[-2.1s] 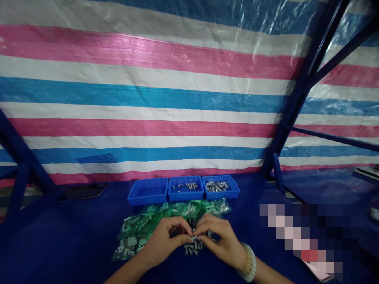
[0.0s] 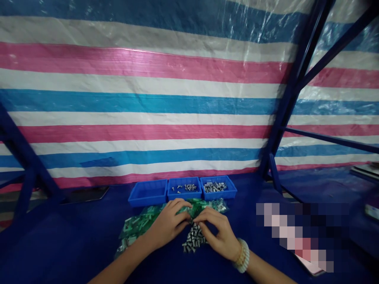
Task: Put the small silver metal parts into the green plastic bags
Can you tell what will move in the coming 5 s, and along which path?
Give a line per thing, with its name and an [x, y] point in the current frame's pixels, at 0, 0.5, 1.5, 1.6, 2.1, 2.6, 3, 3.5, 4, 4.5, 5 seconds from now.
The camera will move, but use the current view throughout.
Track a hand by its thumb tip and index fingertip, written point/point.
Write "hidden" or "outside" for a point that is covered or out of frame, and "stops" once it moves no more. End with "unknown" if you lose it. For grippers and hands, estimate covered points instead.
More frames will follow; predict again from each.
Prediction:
left hand: [190, 221]/[191, 222] [193, 231]/[193, 226] [184, 190]/[188, 185] [184, 193]/[188, 185] [173, 203]/[173, 194] [171, 205]/[175, 194] [168, 199]/[170, 190] [164, 195]/[167, 191] [178, 211]/[186, 209] [191, 220]/[191, 222] [190, 220]/[191, 224]
right hand: [201, 223]/[193, 223] [197, 229]/[192, 228] [201, 224]/[193, 222] [202, 220]/[195, 220] [213, 203]/[209, 198] [209, 210]/[203, 209] [206, 215]/[200, 216] [212, 205]/[207, 200] [211, 205]/[205, 198] [218, 202]/[217, 196] [242, 195]/[246, 189]

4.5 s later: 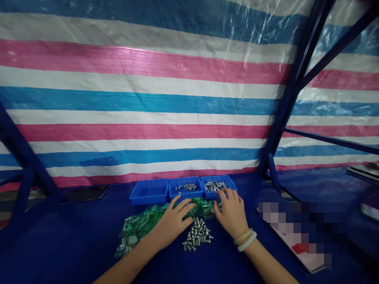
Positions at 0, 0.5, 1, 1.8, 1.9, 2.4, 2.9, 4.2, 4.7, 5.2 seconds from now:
small silver screw: hidden hidden [192, 216] [196, 223] [195, 223] hidden hidden hidden hidden hidden
small silver screw: hidden hidden hidden hidden hidden hidden hidden [192, 228] [184, 186] hidden
left hand: [191, 219]/[191, 221] [190, 219]/[191, 223] [191, 216]/[192, 215] [196, 227]/[196, 226] [194, 225]/[195, 225] [185, 196]/[187, 191] [183, 239]/[190, 241] [194, 232]/[194, 231] [183, 192]/[187, 185] [185, 252]/[186, 247]
right hand: [218, 202]/[217, 196] [241, 195]/[245, 189] [201, 219]/[196, 210] [200, 222]/[198, 229] [198, 225]/[196, 233] [205, 214]/[198, 214] [204, 216]/[197, 217] [198, 232]/[193, 235] [203, 225]/[192, 224] [204, 224]/[193, 224]

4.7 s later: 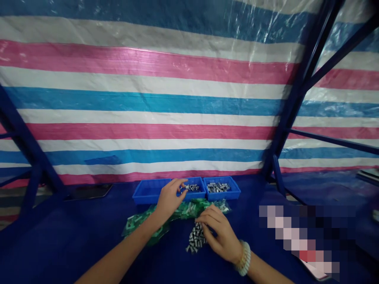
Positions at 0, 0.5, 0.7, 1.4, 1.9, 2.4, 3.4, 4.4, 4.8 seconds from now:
small silver screw: hidden hidden [188, 232] [196, 236] [189, 215] hidden hidden hidden hidden
small silver screw: hidden hidden hidden hidden hidden hidden [194, 230] [187, 185] hidden
left hand: [185, 192]/[189, 185] [186, 253]/[187, 248] [188, 234]/[189, 236] [199, 243]/[197, 234] [189, 213]/[191, 211] [185, 228]/[190, 227] [195, 231]/[196, 230] [187, 190]/[191, 187] [188, 241]/[193, 238]
right hand: [205, 226]/[194, 225] [206, 226]/[194, 225] [204, 227]/[193, 225] [199, 233]/[197, 234] [200, 233]/[191, 235] [204, 226]/[194, 224] [200, 232]/[193, 229] [203, 227]/[193, 220] [205, 226]/[196, 223]

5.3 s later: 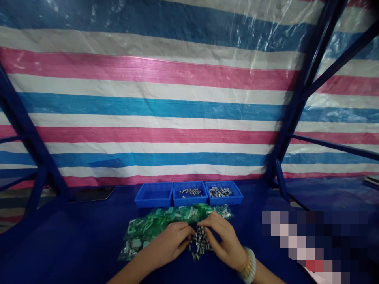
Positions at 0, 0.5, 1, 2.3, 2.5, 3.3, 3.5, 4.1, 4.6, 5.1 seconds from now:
small silver screw: hidden [194, 226] [199, 234] hidden hidden hidden hidden hidden hidden hidden
small silver screw: hidden hidden hidden hidden hidden hidden [193, 216] [200, 226] [201, 230] hidden
left hand: [188, 240]/[197, 239] [196, 229]/[196, 225] [202, 241]/[201, 234] [167, 200]/[168, 196] [168, 200]/[170, 198] [194, 228]/[197, 230] [192, 218]/[194, 217] [202, 231]/[201, 222] [202, 234]/[201, 231] [191, 195]/[193, 188]
right hand: [208, 230]/[199, 227] [206, 234]/[199, 227] [205, 238]/[200, 236] [209, 227]/[212, 241] [210, 228]/[213, 241] [210, 227]/[209, 236] [210, 227]/[205, 227] [205, 231]/[199, 230] [205, 230]/[203, 234] [208, 226]/[203, 229]

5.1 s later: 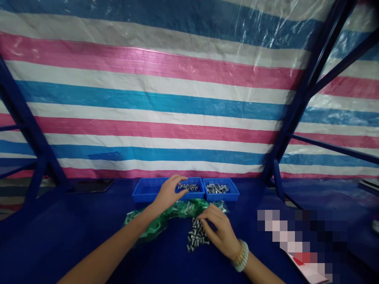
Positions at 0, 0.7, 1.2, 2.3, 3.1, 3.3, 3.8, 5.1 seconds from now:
left hand: [187, 191]/[190, 183] [190, 233]/[194, 233] [187, 228]/[195, 225] [199, 233]/[195, 228] [186, 202]/[191, 201] [187, 235]/[192, 238] [189, 224]/[193, 222] [193, 227]/[193, 228]
right hand: [203, 220]/[198, 223] [204, 219]/[203, 228] [202, 219]/[196, 222] [199, 226]/[197, 227] [205, 221]/[196, 210] [203, 223]/[194, 214] [202, 223]/[195, 216] [197, 228]/[192, 232]

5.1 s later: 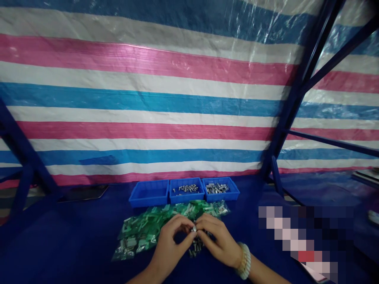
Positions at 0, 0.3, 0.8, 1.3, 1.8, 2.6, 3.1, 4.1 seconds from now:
small silver screw: [194, 230] [188, 194] hidden hidden hidden hidden hidden hidden
left hand: [195, 231]/[195, 232] [186, 197]/[188, 195] [194, 261]/[192, 249] [188, 235]/[189, 240] [195, 234]/[192, 236] [194, 231]/[195, 230] [186, 205]/[189, 201] [193, 233]/[189, 227]
right hand: [198, 231]/[193, 237] [201, 227]/[193, 224] [205, 222]/[198, 223] [203, 224]/[196, 224] [196, 237]/[194, 235] [197, 234]/[194, 238] [204, 222]/[198, 222] [197, 233]/[193, 229]

